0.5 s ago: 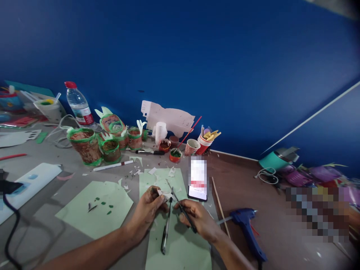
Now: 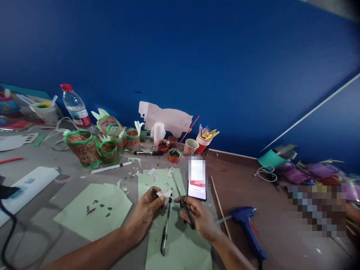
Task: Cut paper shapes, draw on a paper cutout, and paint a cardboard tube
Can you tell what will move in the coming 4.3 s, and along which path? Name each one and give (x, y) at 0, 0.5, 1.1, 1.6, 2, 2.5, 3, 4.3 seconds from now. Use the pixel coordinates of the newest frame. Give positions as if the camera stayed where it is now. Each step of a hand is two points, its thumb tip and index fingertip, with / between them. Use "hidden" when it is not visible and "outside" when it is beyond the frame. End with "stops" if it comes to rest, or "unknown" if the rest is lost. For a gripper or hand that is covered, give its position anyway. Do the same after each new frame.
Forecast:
black-handled scissors: (182, 201) (186, 201) (187, 200) (186, 203) (189, 198) (190, 197) (191, 196) (174, 214)
small white paper cutout: (165, 194) (173, 205) (176, 209) (168, 199) (173, 208) (176, 207) (176, 207) (167, 193)
left hand: (167, 197)/(161, 195) (176, 210)/(171, 211) (174, 227)/(174, 199) (170, 210)/(163, 190) (172, 222)/(170, 199) (171, 202)/(170, 206) (175, 207)/(170, 211) (164, 192)/(163, 200)
right hand: (177, 211)/(175, 205) (177, 212)/(180, 195) (178, 216)/(179, 198) (176, 215)/(178, 198) (179, 208)/(183, 194) (180, 206)/(184, 194) (181, 205)/(186, 193) (173, 231)/(172, 221)

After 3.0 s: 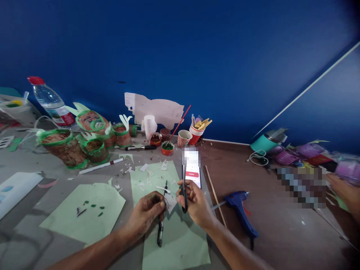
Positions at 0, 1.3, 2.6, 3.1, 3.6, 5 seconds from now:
black-handled scissors: (184, 188) (168, 207) stops
small white paper cutout: (169, 200) (160, 188) stops
left hand: (167, 201)/(164, 205) (156, 187)/(155, 194) (159, 191)/(155, 195) (158, 190)/(155, 195) (158, 190)/(154, 194) (157, 190)/(155, 198)
right hand: (174, 198)/(179, 185) (168, 224)/(167, 213) (166, 221)/(163, 211) (166, 220)/(163, 213) (166, 219)/(165, 217) (167, 222)/(167, 217)

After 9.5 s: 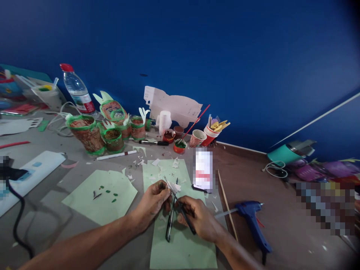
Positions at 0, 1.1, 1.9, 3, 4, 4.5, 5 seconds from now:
black-handled scissors: (179, 203) (178, 203) (191, 194) (180, 200) stops
left hand: (174, 190)/(169, 195) (174, 188)/(168, 194) (176, 189)/(170, 194) (175, 188)/(172, 187) (178, 192)/(172, 189) stops
right hand: (174, 221)/(175, 213) (179, 217)/(177, 217) (186, 200)/(184, 195) (178, 214)/(176, 206) (177, 213)/(175, 209) (177, 215)/(176, 210) (177, 214)/(176, 212)

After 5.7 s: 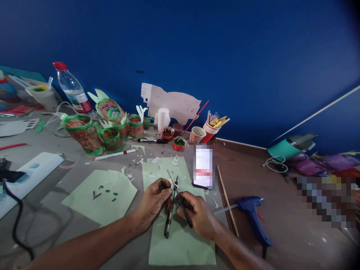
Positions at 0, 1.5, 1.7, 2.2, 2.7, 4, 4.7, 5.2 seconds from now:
left hand: (176, 189)/(170, 188) (170, 184)/(166, 183) (170, 185)/(166, 183) (170, 185)/(168, 183) (170, 185)/(168, 184) (177, 195)/(174, 191) (177, 191)/(173, 193) (178, 192)/(174, 195)
right hand: (178, 210)/(178, 209) (177, 207)/(180, 204) (177, 207)/(179, 202) (179, 212)/(176, 204) (178, 212)/(175, 202) (177, 211)/(176, 204) (176, 214)/(172, 205) (175, 212)/(172, 205)

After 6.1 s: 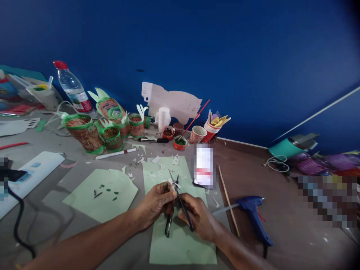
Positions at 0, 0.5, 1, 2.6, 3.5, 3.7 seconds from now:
black-handled scissors: (180, 200) (181, 197) (188, 190) (185, 183) (184, 185) (183, 185)
left hand: (179, 192)/(173, 198) (178, 191)/(173, 196) (175, 187)/(177, 186) (166, 178)/(170, 176) (168, 177)/(169, 178) (169, 177)/(166, 177)
right hand: (174, 212)/(175, 210) (178, 210)/(178, 208) (183, 199)/(182, 193) (187, 195)/(184, 185) (186, 198)/(184, 185) (184, 197)/(185, 182)

